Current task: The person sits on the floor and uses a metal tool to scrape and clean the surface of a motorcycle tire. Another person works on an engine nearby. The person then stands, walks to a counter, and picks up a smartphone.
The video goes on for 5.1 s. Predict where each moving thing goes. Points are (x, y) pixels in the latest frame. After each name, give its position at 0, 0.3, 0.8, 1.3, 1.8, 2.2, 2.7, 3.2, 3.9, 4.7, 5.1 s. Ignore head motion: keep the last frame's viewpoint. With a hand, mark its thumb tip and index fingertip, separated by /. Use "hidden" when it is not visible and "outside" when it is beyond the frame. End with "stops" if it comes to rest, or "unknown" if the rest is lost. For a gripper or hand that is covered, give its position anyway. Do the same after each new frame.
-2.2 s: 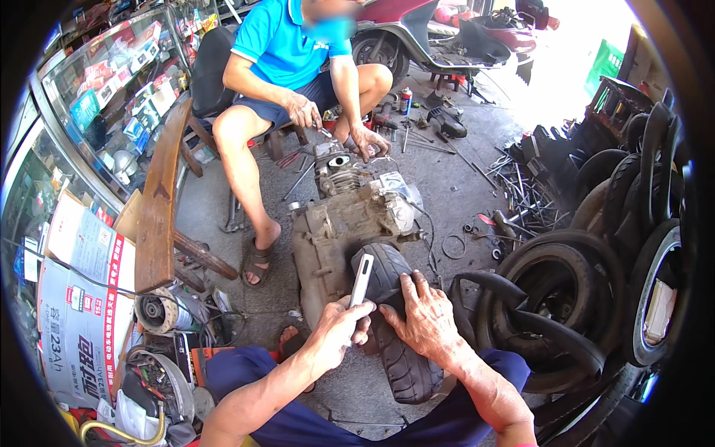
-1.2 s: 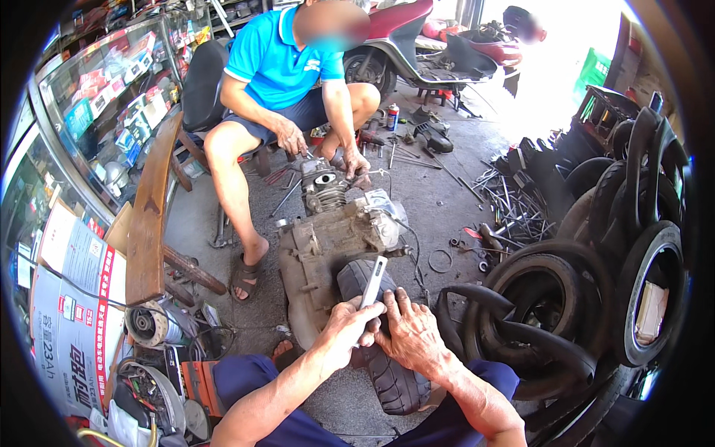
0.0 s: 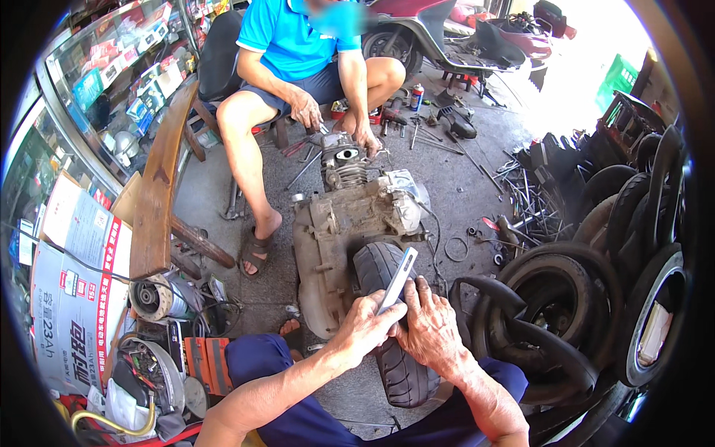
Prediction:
flat silver metal tool with slotted handle: (395, 285) (391, 284) (374, 283) (347, 269) (351, 271) (351, 271) (353, 272) (355, 273) (272, 302) (292, 281) (292, 281)
left hand: (403, 305)/(403, 310) (400, 306)/(400, 309) (387, 302)/(383, 305) (359, 290)/(360, 294) (362, 292)/(360, 297) (362, 292)/(361, 297) (363, 293)/(361, 297) (366, 294)/(364, 299) (277, 305)/(278, 313) (402, 238)/(387, 210) (504, 323)/(497, 318)
right hand: (389, 325)/(412, 281) (387, 322)/(412, 279) (384, 319)/(411, 280) (382, 316)/(411, 280) (382, 317)/(411, 281) (382, 317)/(411, 280) (382, 317)/(410, 280) (383, 317)/(411, 280) (384, 315)/(412, 278) (502, 281)/(479, 269) (646, 320)/(637, 286)

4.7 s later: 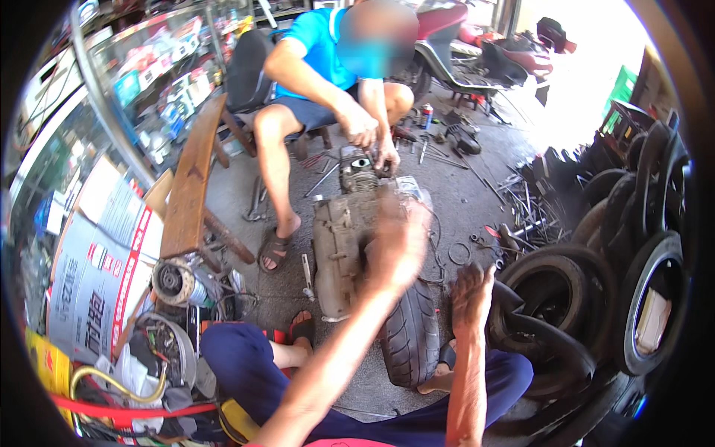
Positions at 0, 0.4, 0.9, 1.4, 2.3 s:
left hand: (397, 221)/(387, 204) (490, 298)/(487, 301) (564, 343)/(555, 265) (331, 292)/(324, 261) (281, 341)/(273, 306)
right hand: (485, 262)/(467, 255) (628, 288)/(615, 259) (577, 283)/(544, 259) (563, 261)/(561, 257) (509, 336)/(522, 323)

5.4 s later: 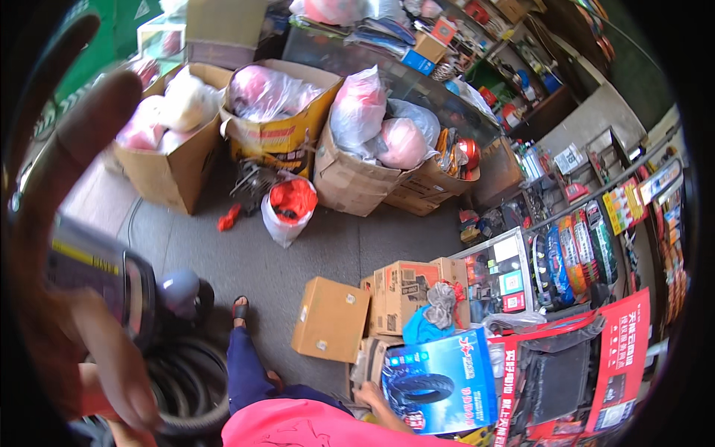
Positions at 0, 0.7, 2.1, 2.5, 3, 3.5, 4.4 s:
right hand: (349, 388)/(359, 389) (341, 316)/(343, 318) (447, 245)/(445, 251) (466, 245)/(463, 251) (489, 234)/(488, 238) (495, 191)/(494, 194) (464, 125)/(463, 127)

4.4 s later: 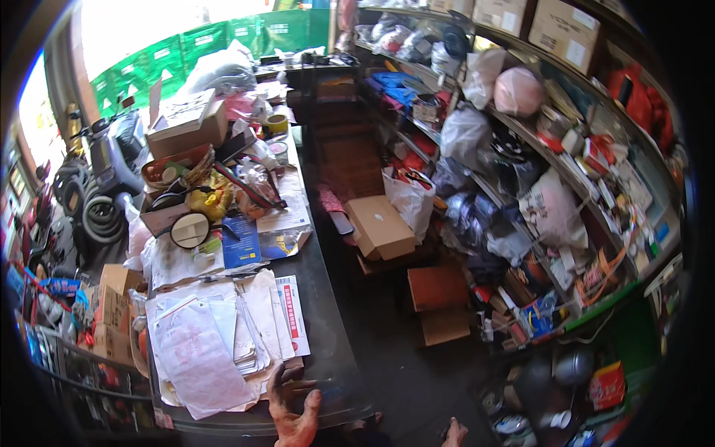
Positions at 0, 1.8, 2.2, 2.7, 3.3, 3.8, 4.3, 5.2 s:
black smartphone: (236, 146) (241, 143) (274, 103) hidden outside outside (63, 349) (67, 252)
left hand: (312, 388)/(283, 365) (290, 398)/(263, 431) (299, 395)/(264, 419) unknown
right hand: (448, 419)/(448, 421) (258, 129)/(263, 136) (315, 83)/(308, 89) outside outside (100, 422)/(106, 423) (80, 327)/(84, 332) (84, 253)/(86, 255)

